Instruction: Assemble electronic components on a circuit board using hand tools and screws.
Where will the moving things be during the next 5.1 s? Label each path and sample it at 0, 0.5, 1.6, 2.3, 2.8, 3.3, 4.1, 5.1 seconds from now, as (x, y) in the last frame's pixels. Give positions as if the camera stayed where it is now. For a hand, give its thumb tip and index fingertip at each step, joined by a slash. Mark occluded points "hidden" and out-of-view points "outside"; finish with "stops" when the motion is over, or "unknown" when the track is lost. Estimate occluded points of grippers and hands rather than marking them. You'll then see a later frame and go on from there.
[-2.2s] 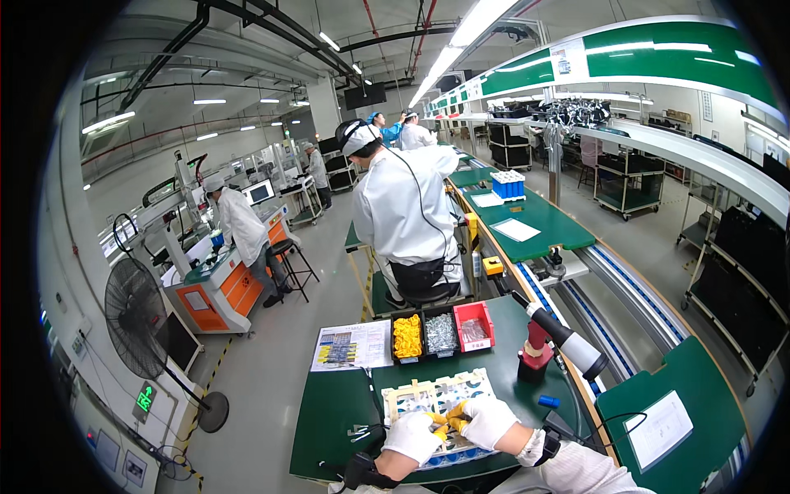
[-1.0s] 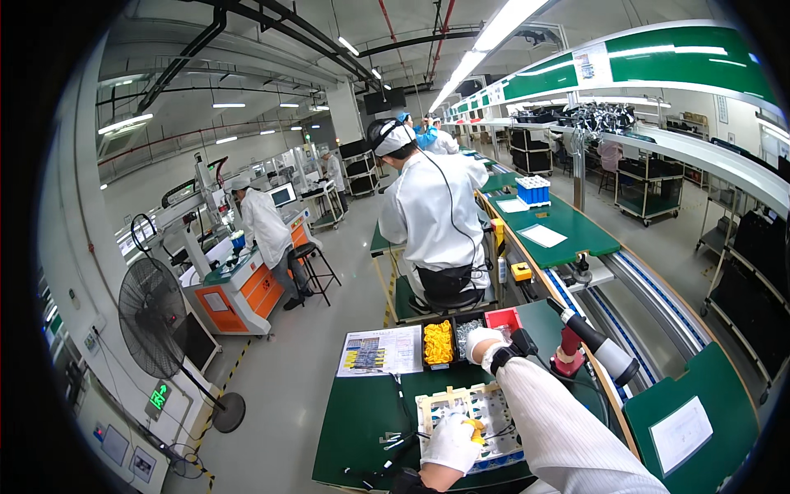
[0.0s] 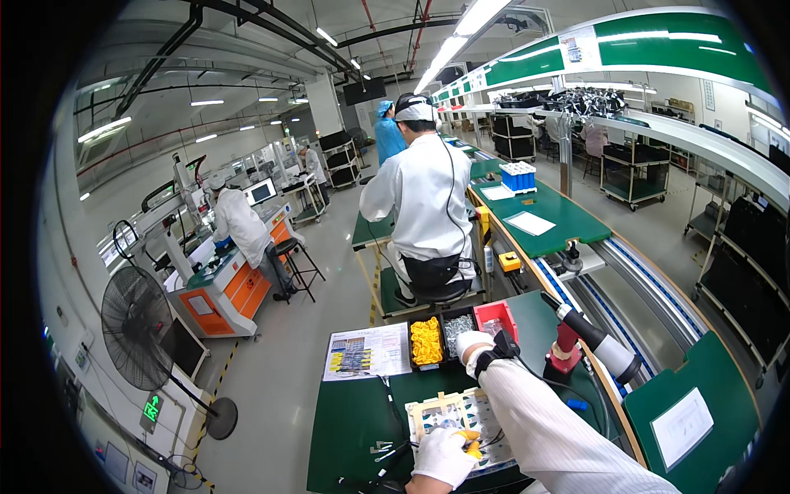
black wire harness with ring terminals: (479, 445) (452, 454) (449, 448) stops
left hand: (472, 449)/(465, 444) (451, 452)/(447, 448) (445, 447)/(442, 442) (446, 447)/(445, 440) (447, 457)/(443, 447) stops
right hand: (460, 354)/(460, 352) (429, 366)/(428, 363) (422, 343)/(422, 342) (461, 413)/(453, 405) (467, 428)/(459, 421) (463, 430)/(455, 424) (462, 432)/(457, 425) (461, 436)/(456, 432)

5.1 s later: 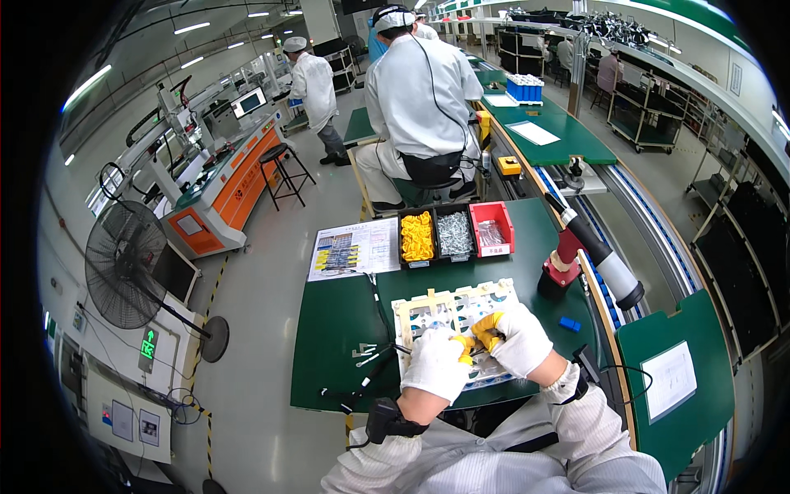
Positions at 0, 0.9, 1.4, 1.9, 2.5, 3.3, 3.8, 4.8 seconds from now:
red, black and silver electric screwdriver: (589, 247) (589, 247) (575, 236) (579, 237) (549, 266) (517, 275) (532, 249) (591, 241)
left hand: (462, 359)/(460, 347) (471, 351)/(466, 341) (472, 346)/(469, 337) stops
right hand: (483, 335)/(478, 329) (547, 295)/(550, 283) (554, 241)/(557, 242) (558, 267)/(551, 260) (532, 313)/(533, 303) (515, 322)/(504, 313) (529, 289)/(528, 283) (560, 242)/(560, 242)

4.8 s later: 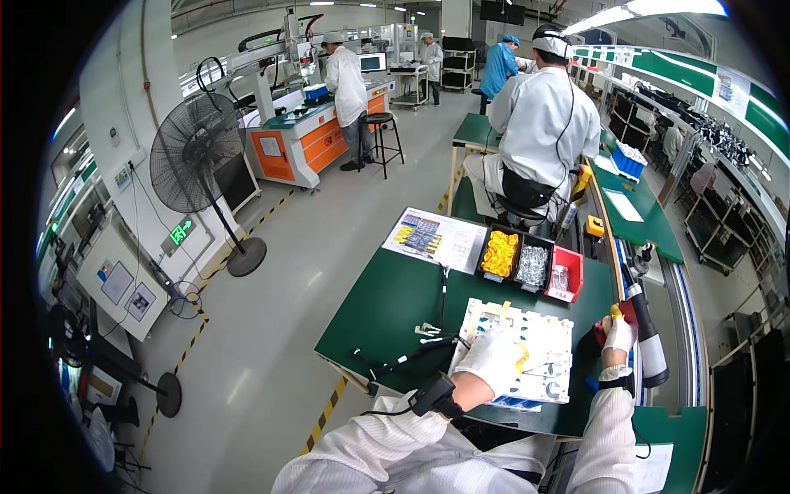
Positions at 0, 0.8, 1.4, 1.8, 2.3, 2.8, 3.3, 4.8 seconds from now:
black wire harness with ring terminals: (518, 364) (474, 352) (465, 348) (468, 359) stops
left hand: (517, 363)/(518, 356) (440, 343)/(440, 336) (456, 347)/(453, 341) (451, 354)/(455, 342) (454, 362)/(461, 344) (446, 353)/(450, 345) (457, 364)/(455, 355) (455, 379)/(453, 374)
right hand: (612, 311)/(612, 311) (515, 352)/(516, 337) (472, 344)/(465, 323) (496, 351)/(489, 342) (501, 352)/(494, 343) (513, 363)/(502, 358) (481, 382)/(488, 374) (485, 383)/(483, 375)

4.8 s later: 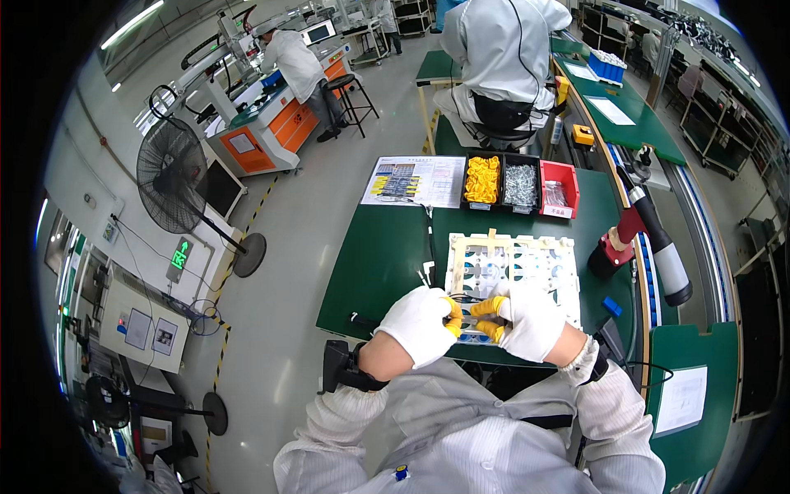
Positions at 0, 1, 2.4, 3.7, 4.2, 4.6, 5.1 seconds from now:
black wire harness with ring terminals: (467, 299) (469, 299) (484, 304) (480, 300) (489, 301) (476, 292) (477, 295)
left hand: (453, 325)/(452, 319) (451, 343)/(454, 324) (463, 315)/(460, 311) (456, 308)/(459, 299) (466, 314)/(470, 300) (463, 298)/(460, 289) (460, 301)/(459, 290)
right hand: (486, 324)/(482, 315) (494, 319)/(489, 310) (529, 206)/(531, 203) (527, 210)/(527, 207) (522, 168)/(524, 168) (497, 307)/(502, 295) (490, 318)/(490, 307)

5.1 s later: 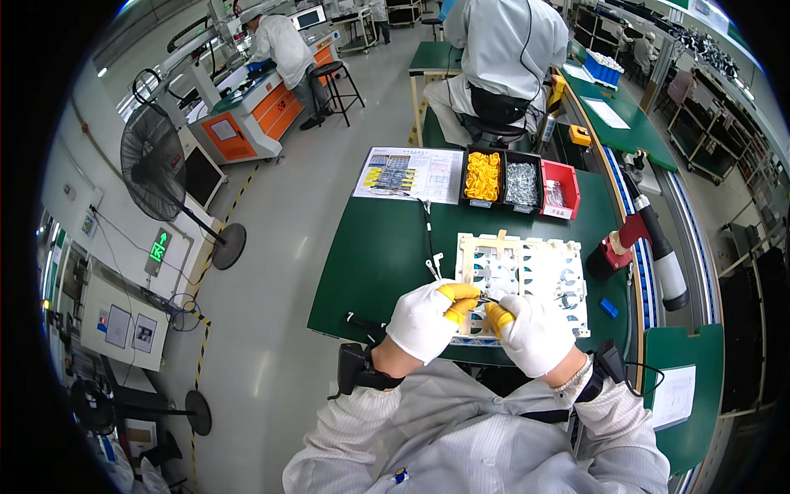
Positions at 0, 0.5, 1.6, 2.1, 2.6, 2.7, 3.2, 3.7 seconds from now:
left hand: (469, 304)/(469, 293) (461, 329)/(469, 317) (464, 327)/(461, 323) stops
right hand: (498, 321)/(498, 310) (499, 327)/(496, 316) (507, 354)/(500, 334) (505, 357)/(492, 335) (505, 355)/(497, 334) (504, 356)/(495, 336) (504, 355)/(499, 337) (503, 358)/(501, 339)

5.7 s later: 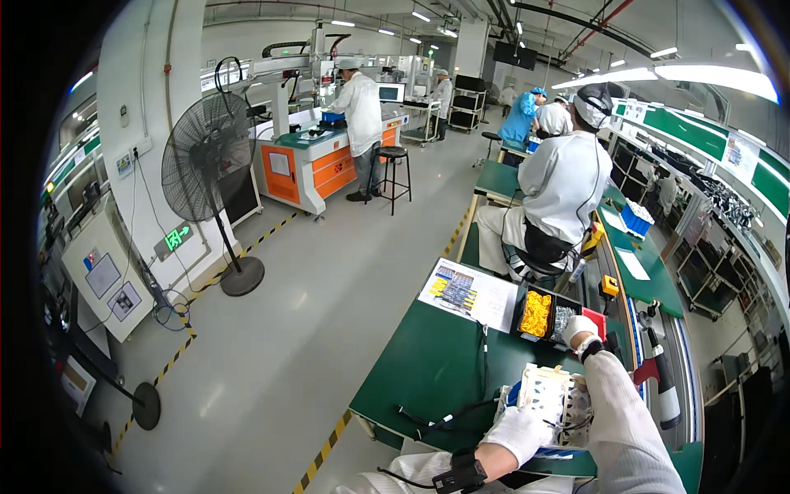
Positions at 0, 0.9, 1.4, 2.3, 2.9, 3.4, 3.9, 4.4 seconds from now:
black wire harness with ring terminals: (552, 426) (514, 417) (512, 418) (533, 418) (535, 413) (527, 421) (533, 421) (536, 417)
left hand: (543, 431)/(543, 430) (507, 427)/(496, 425) (505, 433)/(496, 431) (514, 434)/(512, 433) (517, 429)/(512, 428) (513, 432)/(517, 423) (520, 431)/(519, 424) (520, 427)/(518, 421)
right hand: (569, 329)/(571, 328) (551, 309)/(548, 308) (561, 296)/(557, 293) (544, 428)/(542, 424) (538, 429)/(537, 427) (536, 433)/(531, 428) (610, 403)/(622, 391) (624, 354)/(623, 358)

